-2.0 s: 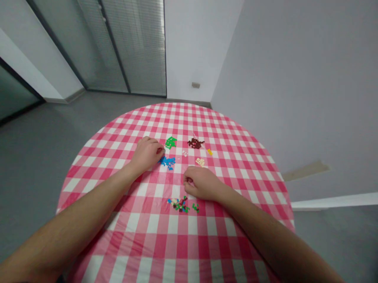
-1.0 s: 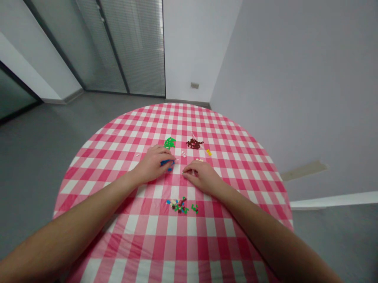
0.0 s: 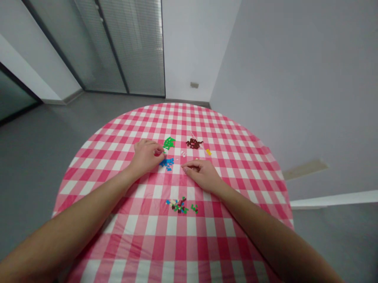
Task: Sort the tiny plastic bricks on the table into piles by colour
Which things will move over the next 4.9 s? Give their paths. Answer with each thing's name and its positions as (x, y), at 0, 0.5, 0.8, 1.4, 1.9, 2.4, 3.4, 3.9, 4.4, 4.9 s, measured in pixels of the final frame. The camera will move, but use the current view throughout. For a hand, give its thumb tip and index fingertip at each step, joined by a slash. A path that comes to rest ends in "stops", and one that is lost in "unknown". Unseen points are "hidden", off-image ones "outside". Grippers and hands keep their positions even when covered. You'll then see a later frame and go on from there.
tiny green brick: (184, 198) (184, 198) (184, 198) (184, 199) (185, 172) (183, 172) (162, 153) (163, 154) (163, 155) (167, 148)
tiny brown brick: hidden hidden hidden (184, 198) (187, 171) (186, 172) (196, 156) (202, 153) (200, 155) (197, 148)
left hand: (164, 153)/(164, 154) (160, 155)/(164, 156) (162, 154)/(167, 151) (162, 152)/(167, 151) (180, 170)/(184, 169) (181, 173)/(185, 173) (162, 152)/(161, 152) (163, 153)/(161, 154) (159, 155)/(164, 154) (162, 154)/(167, 152)
right hand: (184, 168)/(179, 169) (184, 170)/(179, 171) (185, 194)/(179, 197) (187, 199)/(183, 202) (184, 174)/(190, 169) (182, 176)/(190, 171) (197, 160)/(195, 162) (204, 154)/(202, 157) (205, 155)/(200, 155) (202, 154)/(197, 150)

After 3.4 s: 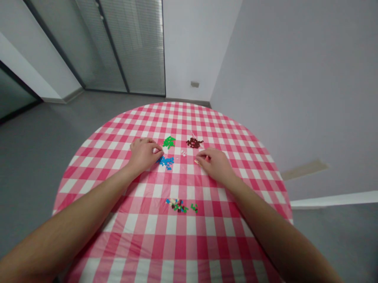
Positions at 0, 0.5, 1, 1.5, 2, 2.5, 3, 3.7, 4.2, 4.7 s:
tiny brown brick: (197, 156) (203, 153) (201, 154) (197, 148) hidden hidden hidden hidden hidden hidden
tiny brown brick: hidden hidden hidden hidden (180, 201) (181, 191) (185, 196) (192, 191) (205, 150) (201, 152)
tiny blue brick: (168, 201) (168, 201) (168, 201) (168, 201) (168, 201) (169, 199) (176, 194) (176, 194) (169, 164) (160, 156)
left hand: (162, 151)/(162, 151) (163, 152)/(162, 153) (159, 154)/(164, 153) (162, 153)/(167, 151) (168, 176)/(176, 180) (168, 199)/(166, 199) (171, 194)/(177, 198) (172, 195)/(175, 201) (169, 165)/(171, 167) (159, 155)/(159, 158)
right hand: (197, 159)/(195, 162) (204, 153)/(202, 156) (205, 154)/(200, 155) (202, 153)/(197, 149) (182, 195)/(180, 197) (185, 193)/(179, 194) (189, 196)/(185, 199) (198, 190)/(194, 193) (206, 151)/(204, 152) (206, 153)/(202, 154)

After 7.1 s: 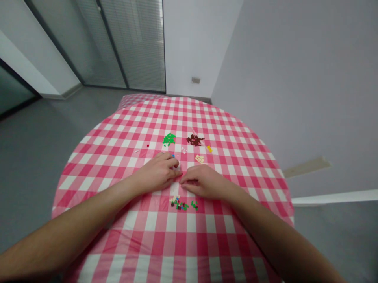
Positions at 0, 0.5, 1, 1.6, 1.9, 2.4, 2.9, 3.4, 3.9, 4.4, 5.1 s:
tiny cream brick: (177, 197) (177, 197) (179, 196) (200, 167) (198, 160) hidden hidden hidden hidden hidden hidden
tiny cream brick: hidden hidden (170, 202) (170, 202) (170, 202) (170, 202) (170, 202) (175, 185) (181, 172) (199, 159) hidden
left hand: (178, 177)/(178, 177) (167, 166)/(172, 167) (168, 179)/(176, 184) (175, 188)/(174, 195) (181, 181)/(181, 186) (182, 169)/(182, 174) (170, 205)/(168, 204) (175, 186)/(173, 189) (180, 171)/(179, 176) (179, 185)/(182, 188) (175, 208)/(173, 211)
right hand: (183, 185)/(180, 189) (180, 199)/(176, 205) (182, 199)/(180, 202) (202, 169)/(203, 174) (197, 164)/(198, 166) (185, 172)/(181, 174) (214, 168)/(210, 172) (208, 163)/(206, 165) (194, 163)/(192, 163) (201, 159)/(199, 160) (206, 164)/(205, 167)

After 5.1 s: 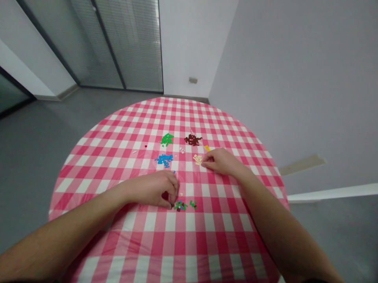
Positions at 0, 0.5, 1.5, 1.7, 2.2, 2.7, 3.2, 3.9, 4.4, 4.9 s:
tiny brown brick: (172, 204) (176, 206) (182, 164) (187, 161) (203, 151) (195, 145) hidden hidden hidden hidden
tiny white brick: hidden hidden (171, 204) (171, 204) (171, 204) (171, 204) (176, 196) (178, 166) stops
left hand: (174, 207)/(172, 211) (177, 207)/(174, 212) (182, 168)/(184, 168) (183, 170)/(186, 166) (181, 174)/(184, 176) (170, 208)/(173, 208) (175, 195)/(175, 201) (179, 167)/(177, 164) (176, 167)/(178, 167) (176, 166)/(181, 168)
right hand: (204, 163)/(204, 166) (203, 159)/(206, 165) (183, 165)/(182, 167) (190, 161)/(188, 161) (205, 151)/(201, 154) (201, 150)/(195, 146) (201, 149)/(197, 144) (181, 168)/(176, 167) (180, 167)/(175, 167) (179, 169)/(177, 169)

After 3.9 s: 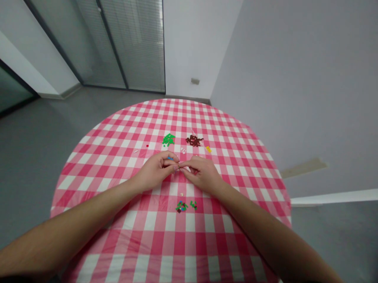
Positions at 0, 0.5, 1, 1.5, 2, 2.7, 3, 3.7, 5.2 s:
tiny white brick: (179, 166) (179, 166) (182, 166) (179, 165) (161, 150) (162, 150) (164, 148) hidden hidden
tiny cream brick: (182, 194) (182, 194) (182, 194) (182, 194) (182, 194) (182, 194) (182, 194) (192, 170) hidden
tiny green brick: hidden hidden hidden hidden (191, 203) (191, 203) (191, 203) (191, 203) (188, 195)
left hand: (180, 167)/(178, 164) (177, 167)/(179, 167) (177, 166)/(181, 168) (175, 163)/(178, 166) (157, 150)/(161, 150) (158, 153)/(162, 154) (159, 151)/(162, 153) (164, 158)/(169, 160) (184, 209)/(182, 215)
right hand: (182, 168)/(177, 167) (181, 167)/(176, 167) (180, 169)/(178, 169) (180, 168)/(176, 165) (183, 164)/(179, 163) (184, 163)/(180, 163) (184, 180)/(180, 181) (194, 172)/(193, 175) (195, 192)/(194, 199)

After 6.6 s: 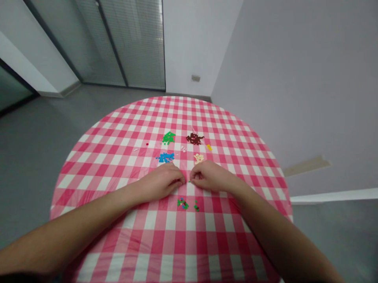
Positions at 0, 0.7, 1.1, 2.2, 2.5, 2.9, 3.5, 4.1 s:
tiny brown brick: (184, 182) (181, 169) (205, 149) hidden hidden hidden hidden hidden
tiny green brick: (190, 181) (181, 182) (191, 178) (160, 146) (161, 146) (165, 144) (168, 143) hidden
left hand: (181, 182)/(184, 187) (178, 169)/(182, 172) (189, 183)/(193, 181) (159, 145)/(159, 149) (159, 144)/(161, 147) (161, 145)/(163, 146) (164, 147)/(168, 144) (173, 171)/(175, 175)
right hand: (197, 180)/(192, 184) (185, 180)/(183, 181) (207, 149)/(205, 152) (195, 168)/(189, 170) (185, 197)/(179, 202) (184, 198)/(183, 203) (185, 196)/(186, 201) (183, 185)/(184, 188)

